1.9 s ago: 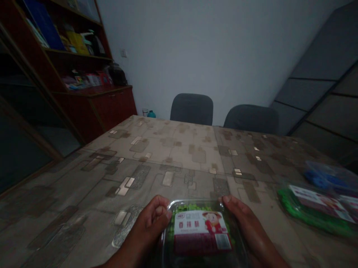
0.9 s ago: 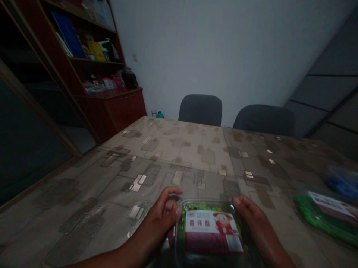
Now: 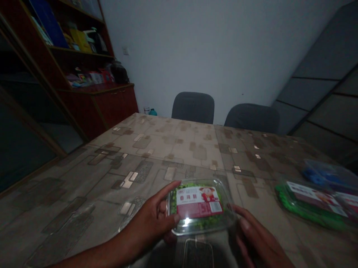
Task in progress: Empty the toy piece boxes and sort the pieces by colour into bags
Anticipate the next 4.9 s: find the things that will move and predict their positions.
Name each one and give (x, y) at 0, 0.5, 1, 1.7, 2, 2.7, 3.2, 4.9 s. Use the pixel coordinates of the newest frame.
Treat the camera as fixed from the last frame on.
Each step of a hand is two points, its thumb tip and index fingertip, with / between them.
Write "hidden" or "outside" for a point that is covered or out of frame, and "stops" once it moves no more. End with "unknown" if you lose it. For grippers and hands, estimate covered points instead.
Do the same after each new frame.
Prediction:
clear box of lime-green pieces with pink label: (200, 206) (199, 205) (199, 205) (198, 204) (199, 204) (251, 164) (273, 160) (273, 160)
left hand: (184, 217)/(179, 185) (184, 216)/(180, 183) (177, 196)/(173, 178) (175, 186)/(175, 175) (181, 191)/(178, 178) (211, 188)/(205, 172) (264, 218)/(263, 202) (266, 186)/(264, 182)
right hand: (238, 210)/(226, 206) (230, 205)/(224, 200) (232, 199)/(223, 199) (229, 187)/(221, 195) (229, 194)/(223, 195) (279, 166)/(279, 167) (289, 159)/(292, 158) (351, 215)/(335, 214)

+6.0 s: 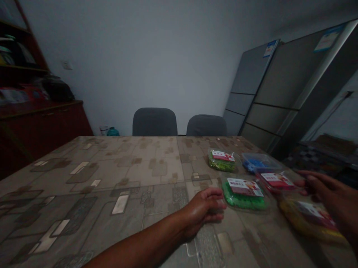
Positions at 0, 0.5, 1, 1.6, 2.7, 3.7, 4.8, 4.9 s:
clear plastic box base for green pieces: (244, 196) (245, 196) (205, 205) (105, 243) (97, 250) outside outside outside
clear lid with white and maroon label: (245, 187) (245, 187) (205, 196) (104, 233) (99, 237) outside (116, 263) (115, 265)
bunch of green snowflake toy pieces: (244, 199) (245, 200) (204, 211) (98, 255) (89, 263) outside stops
left hand: (226, 207)/(223, 195) (229, 199)/(221, 186) (186, 208)/(177, 201) (48, 262)/(51, 254) outside/(64, 225) outside/(92, 238) (98, 233)/(103, 224) (98, 233)/(102, 225)
right hand: (309, 176)/(299, 175) (267, 193)/(262, 188) (231, 199)/(232, 182) (144, 222)/(145, 204) outside/(122, 256) (92, 228)/(104, 229) (122, 223)/(127, 222) (119, 224)/(125, 221)

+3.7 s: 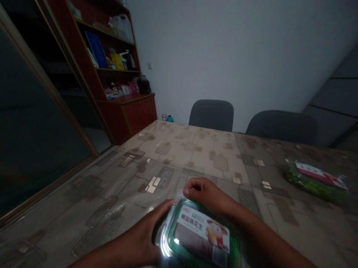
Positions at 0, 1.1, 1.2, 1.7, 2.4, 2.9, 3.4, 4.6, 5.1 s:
left hand: (176, 254)/(184, 201) (188, 199)/(187, 193) (188, 199)/(187, 194) (188, 199)/(188, 194) (185, 201)/(182, 197) (183, 219)/(176, 203) (187, 216)/(180, 199) (188, 204)/(183, 194) (178, 193)/(180, 192)
right hand: (185, 193)/(191, 198) (203, 200)/(205, 201) (202, 200)/(204, 200) (192, 196)/(198, 196) (187, 200)/(195, 200) (186, 202)/(192, 200) (180, 199)/(186, 196) (176, 192)/(190, 190) (174, 191)/(187, 192)

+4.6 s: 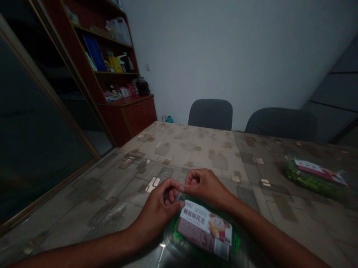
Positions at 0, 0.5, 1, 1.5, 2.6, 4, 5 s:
clear plastic box base for green pieces: (204, 235) (202, 234) (200, 235) (199, 235) (189, 240) (189, 232) (187, 230)
clear lid with white and maroon label: (204, 229) (203, 229) (201, 231) (200, 231) (189, 235) (189, 227) (187, 223)
bunch of green snowflake toy pieces: (201, 241) (200, 240) (200, 238) (199, 238) (186, 244) (187, 242) (187, 241)
left hand: (186, 202)/(182, 193) (176, 192)/(178, 191) (174, 193)/(175, 200) (174, 192)/(173, 201) (173, 195)/(166, 204) (171, 204)/(168, 201) (176, 218)/(182, 195)
right hand: (175, 191)/(188, 189) (172, 191)/(185, 191) (171, 191)/(184, 191) (171, 190)/(183, 191) (200, 207)/(206, 211) (217, 203)/(220, 210) (211, 206)/(212, 203)

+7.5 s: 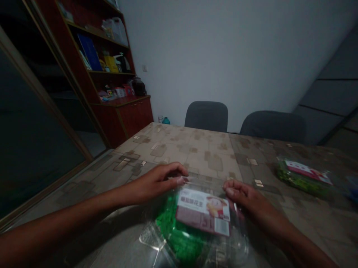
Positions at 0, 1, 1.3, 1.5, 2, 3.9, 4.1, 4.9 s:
clear plastic box base for green pieces: (179, 229) (159, 161) (152, 146) (155, 144) (156, 139) (112, 164) (110, 169) (110, 169)
clear lid with white and maroon label: (204, 213) (213, 179) (195, 185) (191, 185) (181, 186) (73, 231) (77, 235) (100, 214)
bunch of green snowflake toy pieces: (178, 232) (161, 164) (153, 148) (157, 147) (160, 145) (163, 177) (163, 177) (162, 171)
left hand: (183, 181)/(187, 180) (142, 157)/(139, 159) (136, 146)/(136, 147) (141, 144)/(141, 145) (143, 141)/(146, 139) (99, 160)/(94, 162) (90, 167)/(85, 160) (136, 175)/(141, 164)
right hand: (225, 188)/(226, 195) (228, 191)/(228, 193) (215, 197)/(214, 201) (212, 194)/(211, 199) (203, 195)/(201, 200) outside outside (142, 198)/(144, 181)

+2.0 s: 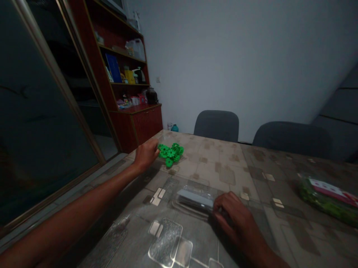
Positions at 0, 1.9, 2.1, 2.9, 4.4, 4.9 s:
clear box of lime-green pieces with pink label: (329, 198) hidden hidden hidden (330, 198) (298, 213)
clear plastic box base for green pieces: (168, 147) (126, 170) (124, 175) stops
clear lid with white and maroon label: (195, 199) (91, 236) (93, 240) (116, 221) stops
bunch of green snowflake toy pieces: (171, 153) (173, 186) (173, 186) (173, 180) (179, 181) (179, 181)
left hand: (156, 149)/(158, 147) (115, 166)/(111, 167) (108, 172)/(103, 164) (148, 182)/(153, 172) unknown
right hand: (217, 211)/(215, 216) outside outside (153, 207)/(155, 189) (357, 213)/(343, 206) (337, 233)/(315, 216)

